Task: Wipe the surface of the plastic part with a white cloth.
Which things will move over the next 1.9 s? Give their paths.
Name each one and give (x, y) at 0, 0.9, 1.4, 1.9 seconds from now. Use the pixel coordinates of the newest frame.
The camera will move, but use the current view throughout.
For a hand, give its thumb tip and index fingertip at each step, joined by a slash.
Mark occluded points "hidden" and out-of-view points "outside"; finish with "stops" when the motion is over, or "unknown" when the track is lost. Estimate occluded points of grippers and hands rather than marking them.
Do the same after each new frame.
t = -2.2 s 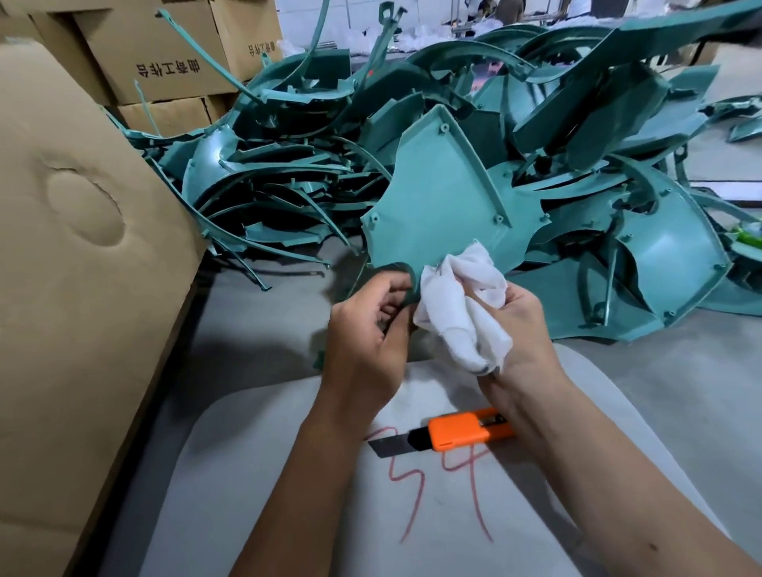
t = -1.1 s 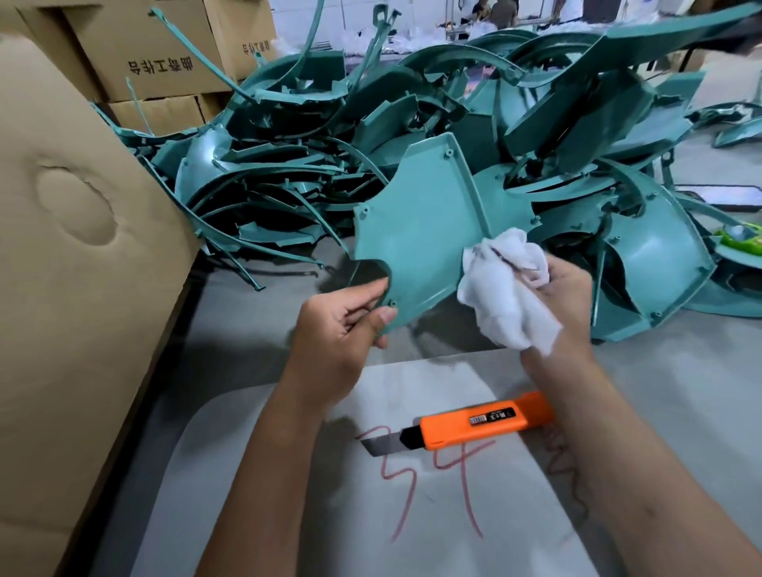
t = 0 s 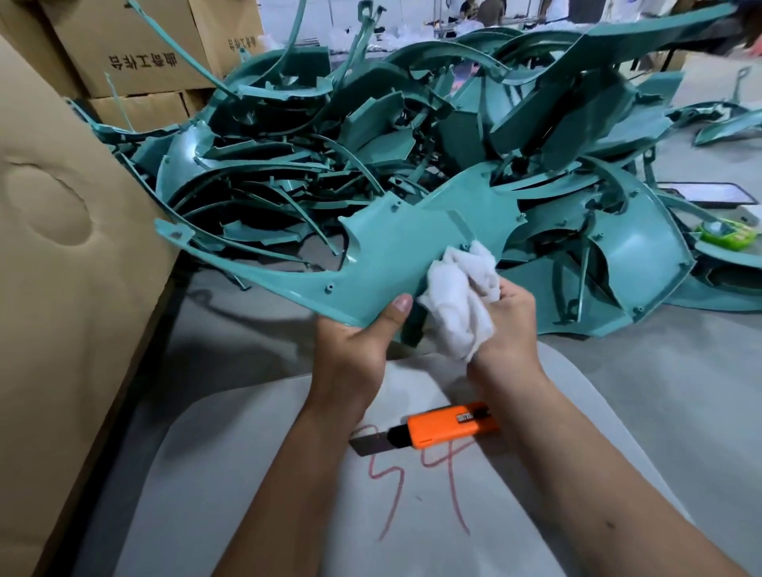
white cloth: (460, 300) (423, 324) (438, 318) (461, 311)
green plastic part with long arm: (387, 262) (330, 263) (365, 293) (358, 288)
left hand: (398, 302)/(391, 273) (314, 265)/(303, 254) (352, 286)/(349, 273) (348, 282)/(337, 274)
right hand: (442, 285)/(445, 279) (402, 299)/(407, 320) (412, 289)/(424, 308) (427, 297)/(431, 297)

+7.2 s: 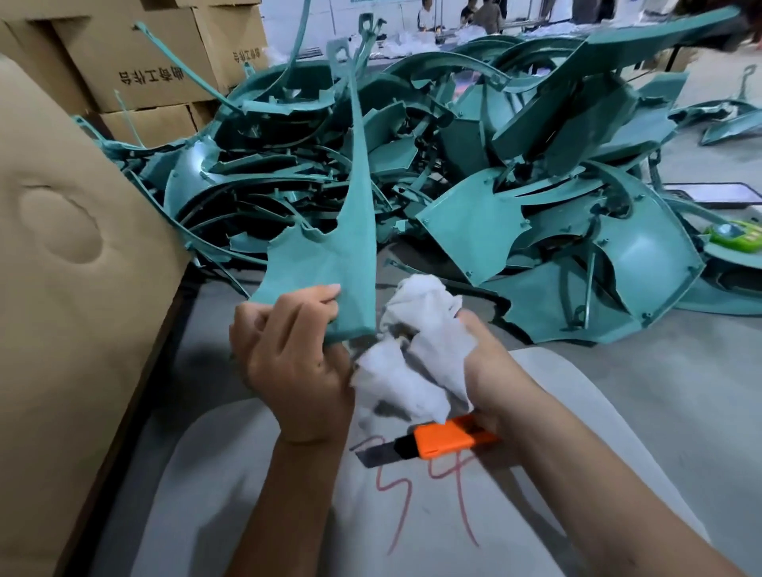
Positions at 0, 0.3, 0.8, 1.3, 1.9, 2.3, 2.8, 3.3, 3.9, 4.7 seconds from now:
white cloth: (414, 351) (402, 347) (431, 336) (410, 360) (504, 293) (497, 284) (414, 339) (492, 289) (485, 282) (479, 317)
green plastic part with long arm: (324, 268) (343, 268) (396, 258) (362, 269) (360, 321) (353, 305) (365, 284) (369, 314) (343, 320) (256, 297)
left hand: (299, 329)/(329, 319) (336, 306)/(347, 322) (328, 289)/(328, 280) (364, 302)/(352, 290) (345, 343)/(340, 324) (331, 320)/(330, 304) (361, 313)/(356, 303) (357, 336)/(351, 328) (318, 326)/(321, 304) (236, 307)/(218, 283)
right hand: (437, 352)/(449, 331) (434, 268)/(366, 296) (427, 289)/(431, 301) (389, 320)/(394, 331) (501, 254)/(501, 263) (537, 239)/(501, 267) (390, 316)/(388, 318) (467, 260)/(477, 285) (552, 226)/(501, 231) (500, 255)/(499, 289)

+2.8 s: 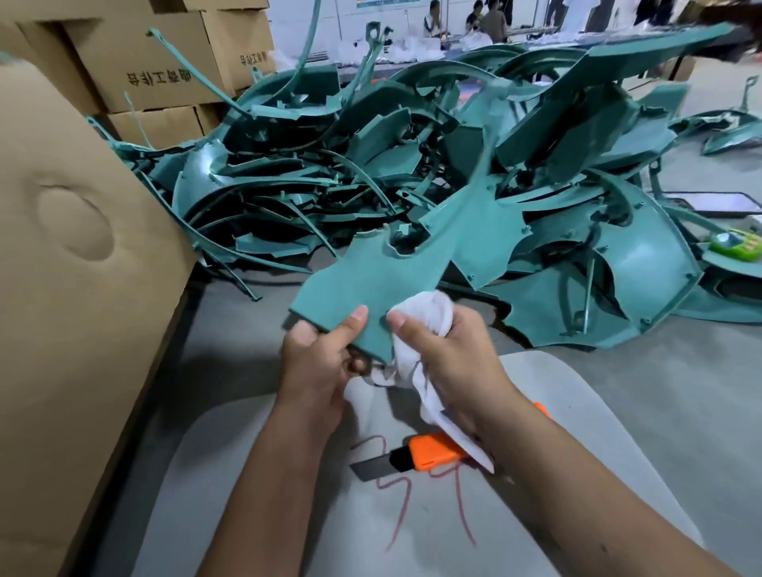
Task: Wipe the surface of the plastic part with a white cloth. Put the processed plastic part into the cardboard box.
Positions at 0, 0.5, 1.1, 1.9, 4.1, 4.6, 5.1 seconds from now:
white cloth: (417, 339) (492, 291) (486, 284) (479, 318) (260, 413) stops
green plastic part with long arm: (369, 285) (372, 315) (347, 321) (263, 296) hidden hidden hidden
left hand: (364, 314)/(359, 304) (360, 337)/(354, 328) (322, 326)/(325, 305) (243, 306)/(225, 282) outside unknown
right hand: (392, 318)/(391, 319) (468, 264)/(478, 289) (551, 233)/(502, 236) (501, 259)/(499, 293) outside outside (188, 259)/(197, 279)

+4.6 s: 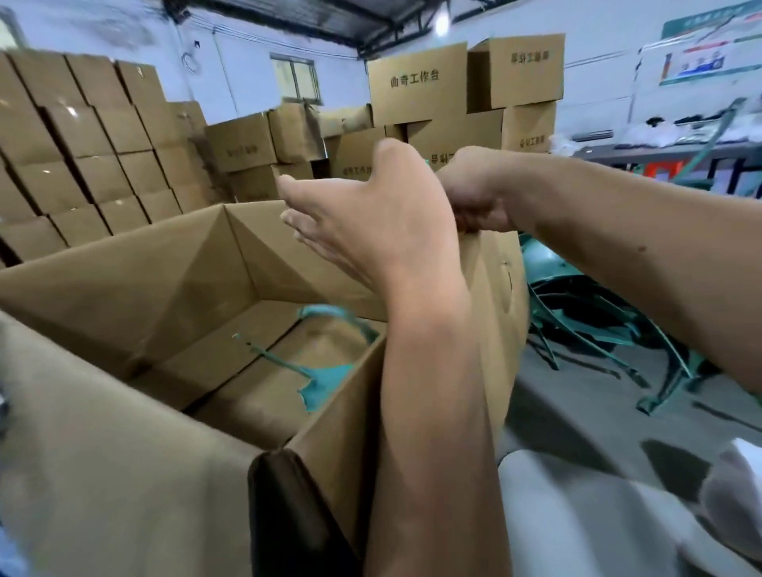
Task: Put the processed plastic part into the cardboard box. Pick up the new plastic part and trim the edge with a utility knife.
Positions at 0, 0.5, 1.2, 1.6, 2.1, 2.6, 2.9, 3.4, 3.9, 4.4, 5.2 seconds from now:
white cloth: (736, 494) (736, 494) outside outside outside stops
green plastic part with long arm: outside outside outside outside outside outside outside outside (731, 434) (749, 455) outside
right hand: (422, 203)/(429, 206) (585, 332)/(590, 349) outside outside outside outside outside outside outside outside outside

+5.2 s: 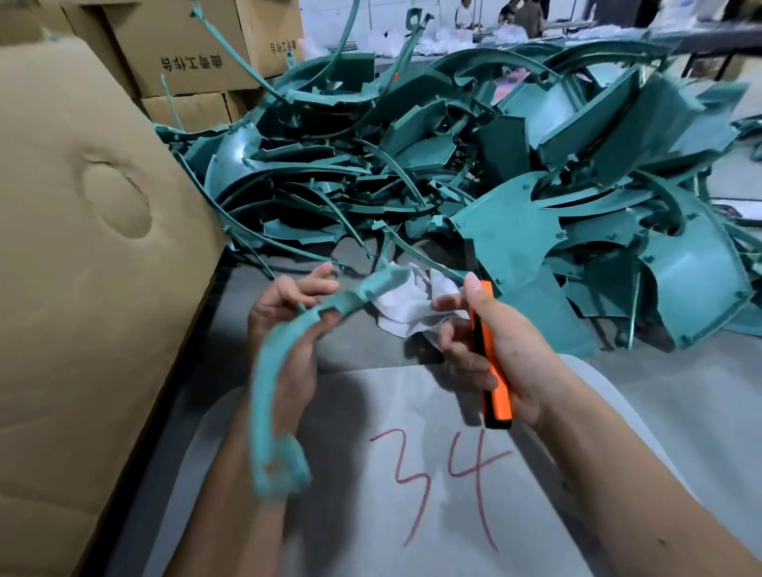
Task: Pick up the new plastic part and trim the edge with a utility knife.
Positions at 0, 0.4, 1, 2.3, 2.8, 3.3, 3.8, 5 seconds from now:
green plastic part with long arm: (351, 300) (420, 294) (389, 275) (385, 277) (384, 274) (386, 272) (369, 275) (365, 261)
orange utility knife: (486, 345) (500, 323) (469, 303) (482, 298) (460, 309) (508, 285) (474, 313) (492, 284)
left hand: (346, 310)/(316, 306) (338, 282)/(344, 260) (359, 312)/(354, 319) (343, 319)/(346, 306) (349, 318)/(353, 306) (346, 321)/(350, 308) (306, 323)/(308, 334) (352, 285)/(346, 280)
right hand: (466, 274)/(438, 308) (463, 301)/(477, 301) (451, 301)/(455, 299) (464, 294)/(468, 291) (448, 305)/(442, 307) (491, 276)/(497, 270) (448, 310)/(462, 303) (499, 268)/(484, 307)

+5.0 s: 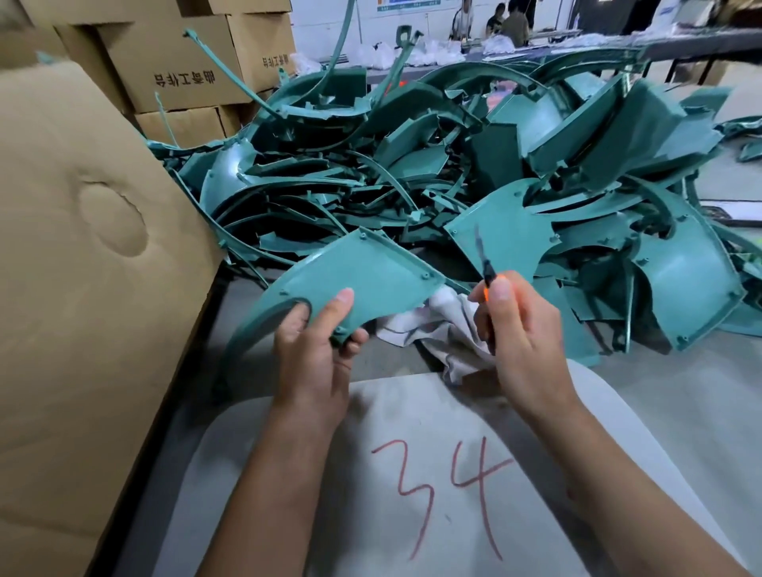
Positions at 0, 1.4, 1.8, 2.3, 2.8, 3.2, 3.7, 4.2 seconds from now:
green plastic part with long arm: (363, 276) (358, 275) (357, 273) (358, 272) (355, 271) (358, 271) (369, 280) (387, 303)
orange utility knife: (489, 292) (459, 311) (468, 307) (462, 314) (476, 309) (504, 288) (510, 304) (484, 324)
left hand: (351, 296)/(344, 292) (345, 286)/(337, 290) (342, 286)/(334, 289) (345, 286)/(336, 290) (341, 286)/(331, 287) (342, 288)/(334, 283) (363, 296)/(354, 285) (382, 330)/(375, 293)
right hand: (496, 276)/(482, 315) (440, 309)/(468, 330) (451, 302)/(475, 327) (446, 314)/(472, 331) (465, 298)/(476, 319) (484, 282)/(503, 316) (459, 290)/(459, 315) (440, 304)/(448, 319)

